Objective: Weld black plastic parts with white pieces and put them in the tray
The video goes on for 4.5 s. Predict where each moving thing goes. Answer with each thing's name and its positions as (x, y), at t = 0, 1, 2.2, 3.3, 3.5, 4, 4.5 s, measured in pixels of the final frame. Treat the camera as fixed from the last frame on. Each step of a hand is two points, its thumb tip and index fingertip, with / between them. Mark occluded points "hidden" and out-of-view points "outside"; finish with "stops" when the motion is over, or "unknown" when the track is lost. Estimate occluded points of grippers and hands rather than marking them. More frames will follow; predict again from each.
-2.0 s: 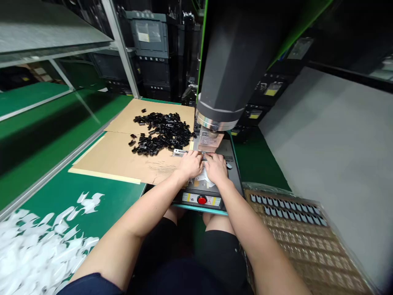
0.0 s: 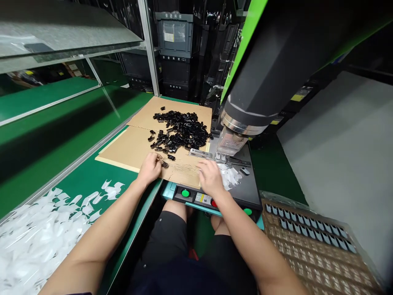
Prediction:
black plastic part: (165, 165) (176, 160) (221, 158) stops
black plastic part: hidden (207, 161) (225, 159) stops
left hand: (161, 161)/(162, 160) (175, 163)/(176, 161) (187, 195)/(194, 174) (221, 188)/(212, 165) (222, 184)/(213, 166) (227, 192)/(214, 165) (229, 188)/(216, 164)
right hand: (201, 171)/(195, 166) (210, 164)/(206, 159) (249, 211)/(249, 193) (223, 182)/(230, 169) (224, 180)/(230, 168) (241, 185)/(238, 175) (237, 180)/(235, 171)

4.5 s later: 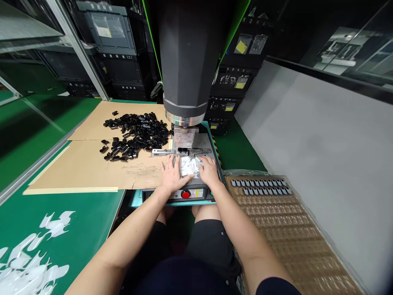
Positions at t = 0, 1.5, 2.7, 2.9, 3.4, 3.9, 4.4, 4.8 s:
black plastic part: (181, 150) (181, 150) (181, 150) (181, 150) (180, 149) (180, 178) (180, 180) (178, 181)
black plastic part: (185, 150) (185, 150) (185, 150) (185, 150) (186, 150) (185, 178) (185, 180) (184, 181)
left hand: (193, 175)/(179, 157) (193, 174)/(182, 159) (192, 171)/(181, 157) (181, 157)/(174, 147) (181, 149)/(181, 147) (181, 184)/(179, 177) (181, 187)/(179, 179) (180, 186)/(177, 180)
right hand: (200, 165)/(197, 158) (200, 173)/(193, 166) (196, 163)/(193, 156) (192, 156)/(192, 149) (188, 148)/(188, 147) (184, 183)/(185, 174) stops

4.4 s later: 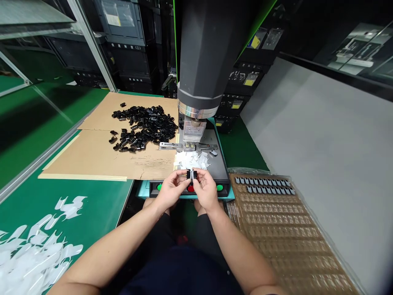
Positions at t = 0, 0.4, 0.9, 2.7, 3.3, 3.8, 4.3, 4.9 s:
black plastic part: (189, 174) (187, 175) (186, 176) hidden hidden hidden (241, 188) (241, 188)
black plastic part: (195, 174) (193, 175) (195, 176) (249, 191) hidden hidden (246, 188) (246, 188)
left hand: (190, 180)/(187, 173) (190, 179)/(186, 174) (185, 176)/(188, 170) (133, 168)/(129, 165) (132, 168)/(128, 165) (135, 163)/(130, 160) (166, 167)/(165, 163) (204, 177)/(201, 171)
right hand: (193, 179)/(194, 170) (193, 178)/(195, 169) (197, 176)/(195, 169) (246, 193)/(249, 188) (240, 190)/(242, 186) (218, 173)/(219, 168) (211, 172)/(207, 163) (208, 167)/(204, 165)

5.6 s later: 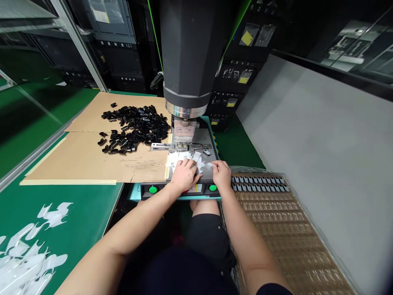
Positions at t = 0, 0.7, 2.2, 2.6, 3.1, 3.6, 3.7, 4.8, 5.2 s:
black plastic part: hidden hidden hidden hidden hidden (131, 153) (129, 152) (156, 164) (172, 148)
black plastic part: hidden hidden hidden hidden hidden (139, 153) (137, 150) (209, 168) (210, 164)
left hand: (201, 174)/(195, 172) (185, 161)/(185, 161) (113, 130)/(109, 128) (121, 137)/(121, 134) (124, 151)/(124, 145) (127, 154)/(128, 148) (123, 152)/(124, 148) (154, 169)/(156, 167) (171, 152)/(173, 150)
right hand: (215, 165)/(211, 164) (213, 161)/(211, 157) (191, 152)/(183, 142) (191, 152)/(183, 142) (189, 152)/(183, 143) (136, 155)/(140, 149) (135, 152)/(138, 149) (213, 173)/(207, 167) (210, 166)/(207, 162)

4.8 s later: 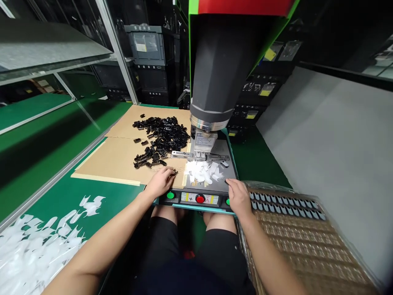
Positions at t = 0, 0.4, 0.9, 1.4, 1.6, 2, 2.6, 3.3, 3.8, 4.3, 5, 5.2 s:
black plastic part: (175, 172) (190, 158) (199, 155) stops
black plastic part: (227, 181) (228, 177) (203, 156) stops
left hand: (173, 176)/(175, 175) (190, 162)/(192, 160) (199, 159)/(200, 155) (172, 153)/(171, 149) (159, 154)/(156, 154) (159, 150)/(157, 145) (172, 164)/(171, 159) (158, 169)/(155, 167) (166, 166)/(166, 161) (174, 187)/(176, 173) (190, 192)/(188, 172) (200, 185)/(194, 166)
right hand: (231, 188)/(225, 181) (228, 180)/(225, 175) (204, 159)/(202, 154) (219, 170)/(217, 163) (226, 177)/(224, 172) (226, 178)/(224, 174) (201, 174)/(199, 164) (171, 165)/(168, 164) (200, 177)/(196, 174) (234, 199)/(233, 187) (216, 189)/(222, 173) (206, 183)/(212, 168)

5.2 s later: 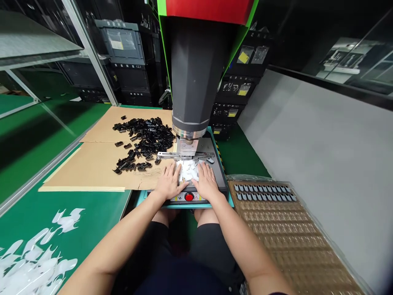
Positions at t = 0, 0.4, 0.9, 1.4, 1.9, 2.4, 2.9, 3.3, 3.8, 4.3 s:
white plastic piece: hidden hidden hidden hidden hidden (189, 177) (188, 183) (194, 187) (194, 188) (198, 207)
white plastic piece: hidden hidden hidden hidden hidden (186, 177) (186, 183) (182, 187) (182, 189) (196, 204)
black plastic part: (184, 152) (184, 152) (184, 152) (184, 152) (185, 153) (185, 177) (184, 183) (182, 186) (183, 189) (196, 204)
black plastic part: (189, 152) (189, 152) (189, 152) (189, 152) (190, 153) (190, 176) (190, 183) (194, 185) (192, 188) (199, 208)
left hand: (187, 183)/(181, 165) (189, 181)/(181, 162) (190, 180)/(182, 162) (185, 167)/(181, 154) (185, 154)/(187, 151) (185, 182)/(184, 176) (185, 190)/(184, 183) (182, 187)/(182, 184) (182, 188)/(185, 182) (194, 206)/(190, 203)
right hand: (193, 179)/(198, 164) (192, 170)/(198, 160) (190, 172)/(195, 159) (192, 162)/(195, 153) (190, 153)/(190, 151) (188, 181)/(190, 173) (187, 188)/(190, 179) (195, 184)/(194, 178) (195, 187)/(193, 181) (194, 209)/(194, 202)

